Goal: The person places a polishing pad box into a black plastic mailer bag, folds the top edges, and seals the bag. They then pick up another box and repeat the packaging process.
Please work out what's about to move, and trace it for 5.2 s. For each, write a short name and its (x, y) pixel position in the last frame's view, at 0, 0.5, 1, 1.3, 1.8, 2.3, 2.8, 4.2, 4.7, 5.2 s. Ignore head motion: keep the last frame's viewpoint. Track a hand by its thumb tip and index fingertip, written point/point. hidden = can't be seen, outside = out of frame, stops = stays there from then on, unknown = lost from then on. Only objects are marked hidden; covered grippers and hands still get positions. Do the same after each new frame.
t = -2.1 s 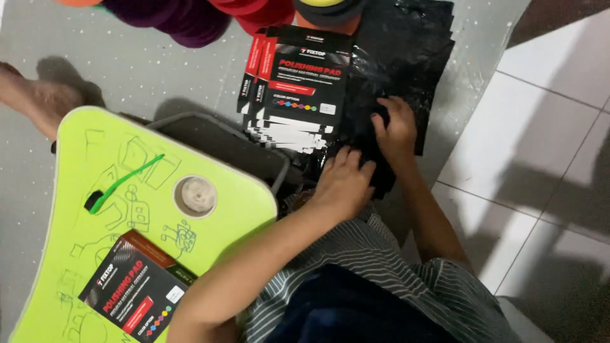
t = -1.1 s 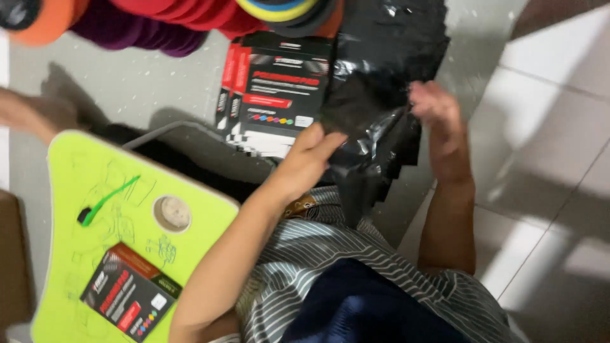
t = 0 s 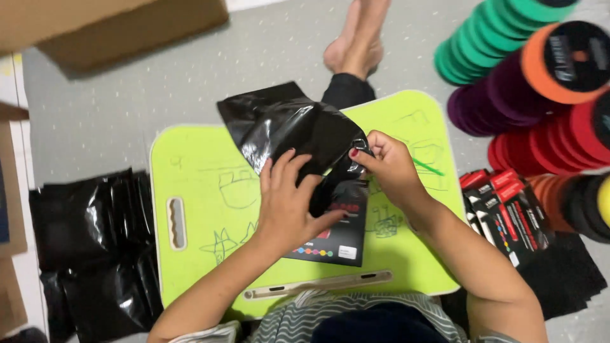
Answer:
black plastic bag: (297, 138) (294, 150) (286, 148) (278, 147) (293, 152) (304, 153) (291, 153) (305, 128) (308, 128) (321, 129)
black and red polishing pad box: (334, 229) (334, 229) (314, 231) (310, 250) (413, 230) (374, 245) (383, 214) (356, 200) (353, 194) (356, 198)
left hand: (345, 211)/(319, 182) (288, 185)/(278, 197) (289, 178)/(280, 193) (277, 175)/(273, 192) (299, 192)/(299, 193) (308, 201)/(315, 198) (294, 195)/(306, 199) (293, 181)/(293, 182) (295, 175)/(297, 177) (305, 181)/(305, 179)
right hand: (350, 152)/(360, 155) (358, 170)/(365, 167) (317, 206)/(332, 185) (319, 230)/(325, 210) (447, 257)/(480, 170) (418, 254)/(422, 214) (420, 229)/(432, 189) (384, 197)/(403, 153) (383, 201)/(399, 161) (381, 198)/(399, 154)

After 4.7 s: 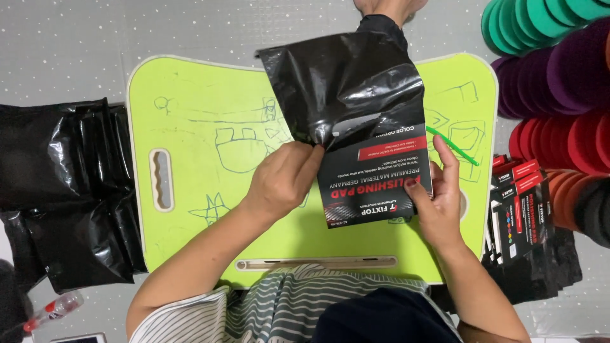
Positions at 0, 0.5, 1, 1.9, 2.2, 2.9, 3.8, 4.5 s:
black plastic bag: (345, 88) (360, 92) (365, 94) (370, 100) (366, 109) (363, 116) (359, 116) (360, 120)
black and red polishing pad box: (374, 171) (376, 176) (374, 173) (377, 178) (374, 179) (374, 182) (366, 188) (369, 188)
left hand: (318, 147)/(319, 148) (328, 154)/(328, 153) (321, 150)/(322, 151) (324, 153)/(323, 134) (325, 159)/(321, 139) (326, 169)/(323, 142) stops
right hand: (409, 186)/(438, 142) (407, 183)/(438, 133) (402, 183)/(444, 135) (410, 188)/(444, 149) (406, 188)/(438, 149) (408, 188)/(440, 145) (398, 187)/(424, 147) (401, 177)/(423, 139)

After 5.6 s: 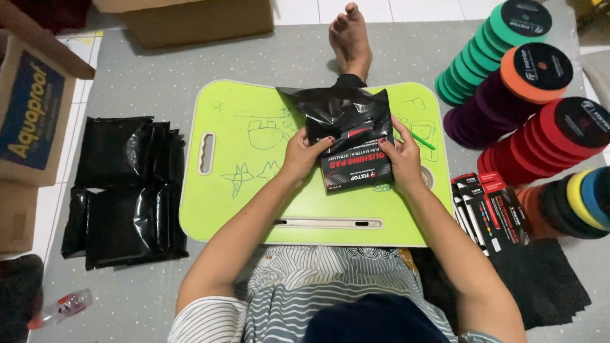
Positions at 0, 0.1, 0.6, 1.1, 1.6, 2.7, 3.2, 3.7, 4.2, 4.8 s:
black plastic bag: (343, 118) (340, 121) (343, 141) (338, 130) (353, 119) (343, 122) (351, 129) (346, 128) (445, 99) (322, 121)
black and red polishing pad box: (355, 160) (353, 168) (359, 207) (353, 196) (361, 183) (348, 189) (355, 194) (352, 194) (411, 179) (371, 179)
left hand: (335, 139)/(326, 130) (330, 144)/(325, 139) (330, 182)/(325, 170) (323, 176)/(316, 161) (327, 169)/(330, 153) (323, 164)/(326, 156) (330, 169)/(331, 159) (322, 166)/(322, 157) (348, 179)/(329, 138) (318, 163)/(329, 159)
right hand: (380, 141)/(391, 119) (379, 149)/(389, 126) (401, 187)/(409, 162) (382, 187)/(397, 156) (395, 189)/(404, 159) (375, 182)/(403, 152) (383, 182)/(399, 158) (387, 195)/(409, 159) (407, 202)/(426, 176) (374, 199)/(360, 188)

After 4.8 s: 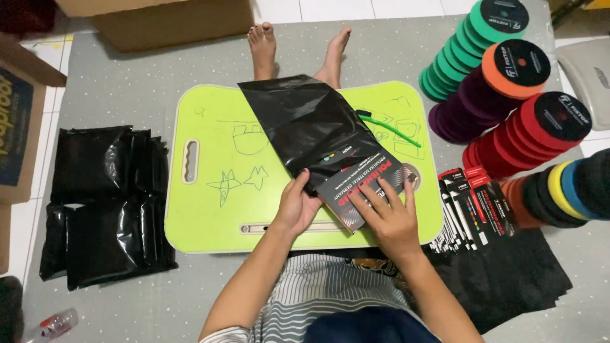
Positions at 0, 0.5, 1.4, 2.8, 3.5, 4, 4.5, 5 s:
black plastic bag: (310, 129) (320, 136) (339, 140) (344, 142) (323, 130) (324, 131) (340, 127) (355, 66)
black and red polishing pad box: (360, 186) (362, 192) (350, 199) hidden hidden hidden hidden hidden
left hand: (308, 170)/(319, 166) (325, 182)/(329, 177) (319, 186)/(325, 178) (326, 202)/(334, 167) (274, 109)/(282, 100) (291, 136)/(291, 129) (281, 123)/(288, 114) (293, 84)/(286, 44)
right hand: (364, 205)/(350, 195) (355, 212)/(342, 200) (369, 214)/(385, 173) (403, 169)/(391, 162) (373, 137)/(373, 114) (377, 123)/(369, 128) (405, 121)/(405, 113) (410, 43)/(408, 43)

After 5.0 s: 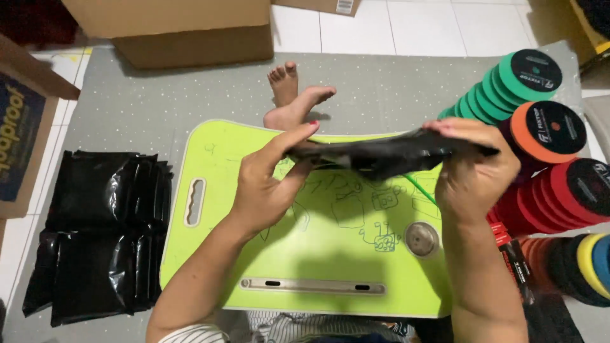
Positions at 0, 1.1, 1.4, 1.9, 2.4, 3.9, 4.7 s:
black plastic bag: (386, 155) (328, 172) (327, 168) (329, 164) (329, 164) (326, 169) (324, 172)
left hand: (314, 163)/(312, 129) (318, 229)/(319, 223) (322, 226)/(327, 220) (326, 221)/(329, 215) (325, 220)/(326, 215) (330, 229)/(331, 221) (328, 226)/(334, 218)
right hand: (451, 138)/(447, 134) (354, 230)/(357, 224) (356, 228)/(356, 211) (362, 219)/(356, 215) (355, 225)/(347, 212) (361, 232)/(350, 205) (359, 232)/(351, 212)

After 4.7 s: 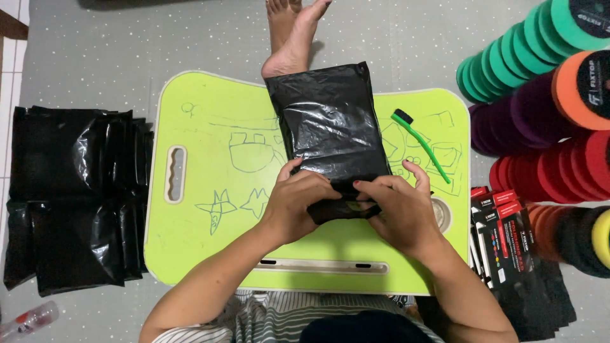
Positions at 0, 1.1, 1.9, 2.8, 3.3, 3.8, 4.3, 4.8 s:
left hand: (332, 205)/(339, 197) (328, 196)/(329, 195) (333, 200)/(329, 196) (326, 194)/(325, 192) (325, 193)/(322, 189) (324, 192)/(322, 188) (320, 191)/(319, 188) (316, 190)/(316, 186)
right hand: (366, 209)/(359, 188) (376, 194)/(376, 167) (378, 195)/(372, 166) (380, 189)/(381, 160) (391, 185)/(392, 156) (393, 178)/(407, 150) (397, 178)/(412, 153) (398, 175)/(414, 155)

